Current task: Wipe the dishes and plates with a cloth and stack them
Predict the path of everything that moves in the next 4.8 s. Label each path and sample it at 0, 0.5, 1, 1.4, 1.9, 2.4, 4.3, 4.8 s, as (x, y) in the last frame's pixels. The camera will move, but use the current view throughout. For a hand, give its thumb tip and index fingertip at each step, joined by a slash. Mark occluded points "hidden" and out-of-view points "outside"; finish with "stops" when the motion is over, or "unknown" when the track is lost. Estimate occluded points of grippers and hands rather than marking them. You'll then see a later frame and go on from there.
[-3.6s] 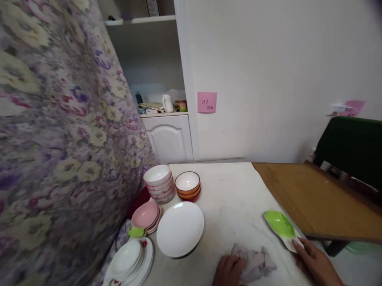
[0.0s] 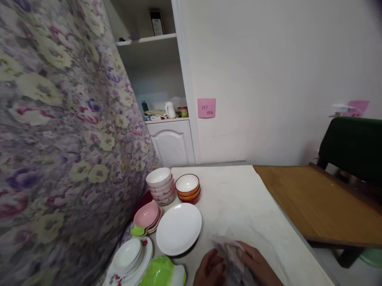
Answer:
pale wiping cloth: (232, 258) (227, 259) (227, 250) (234, 252) (245, 242) (248, 239) (213, 253) (221, 240)
plain white plate: (179, 228) (179, 228) (179, 228) (179, 228) (179, 228) (179, 228) (186, 229) (228, 221)
left hand: (220, 262)/(220, 251) (219, 259)/(224, 245) (222, 252)/(226, 235) (228, 252)/(225, 241) (235, 237)/(230, 216) (229, 241)/(238, 238) unknown
right hand: (237, 249)/(227, 247) (242, 257)/(235, 240) (247, 234)/(236, 248) (246, 244)/(238, 240) (260, 238)/(256, 214) (263, 239)/(256, 236) (202, 217)/(205, 218) (244, 230)/(240, 225)

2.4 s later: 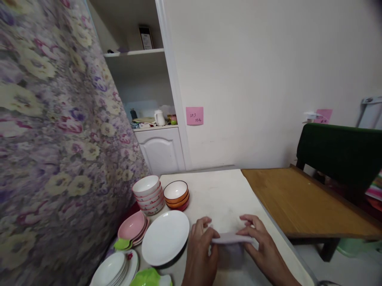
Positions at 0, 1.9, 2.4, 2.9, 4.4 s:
pale wiping cloth: (231, 241) (200, 261) (208, 247) (214, 234) (231, 240)
plain white plate: (166, 237) (170, 239) (209, 226) (235, 236) (247, 236)
right hand: (244, 240)/(238, 238) (190, 224)/(193, 226) (227, 234)/(224, 229) (245, 241)/(240, 229) (256, 226)/(241, 230)

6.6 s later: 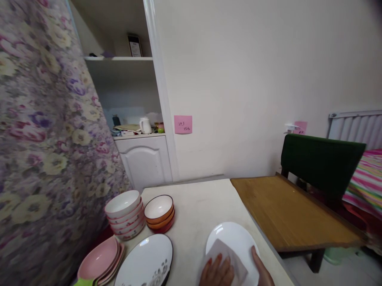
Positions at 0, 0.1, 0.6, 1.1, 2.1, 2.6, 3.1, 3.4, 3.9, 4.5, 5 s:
pale wiping cloth: (227, 259) (220, 253) (214, 243) (213, 242) (205, 253) (203, 256) (204, 259) (203, 258) (203, 261) (206, 267) (204, 263)
plain white plate: (233, 253) (233, 253) (234, 256) (233, 259) (230, 259) (227, 257) (225, 254) (223, 253) (223, 255) stops
left hand: (231, 283)/(235, 269) (229, 279)/(228, 262) (225, 264)/(228, 241) (223, 258)/(226, 238) (210, 244)/(211, 238) (206, 247)/(202, 240) (207, 248)/(204, 242) (207, 249)/(203, 245) (208, 250)/(203, 246) (210, 254)/(205, 253) (209, 255)/(206, 255)
right hand: (246, 243)/(227, 247) (249, 244)/(228, 244) (250, 246)/(232, 244) (242, 251)/(231, 248) (243, 262)/(230, 248) unknown

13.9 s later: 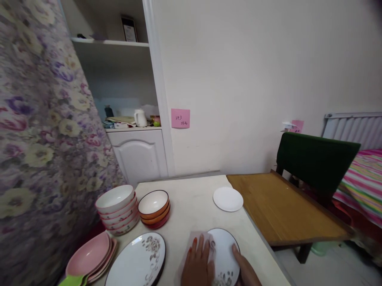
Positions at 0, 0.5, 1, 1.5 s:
pale wiping cloth: (202, 246) (209, 241) (224, 249) (225, 253)
left hand: (211, 263)/(212, 242) (218, 256)/(220, 238) (232, 268)/(235, 250) (235, 275)/(237, 257)

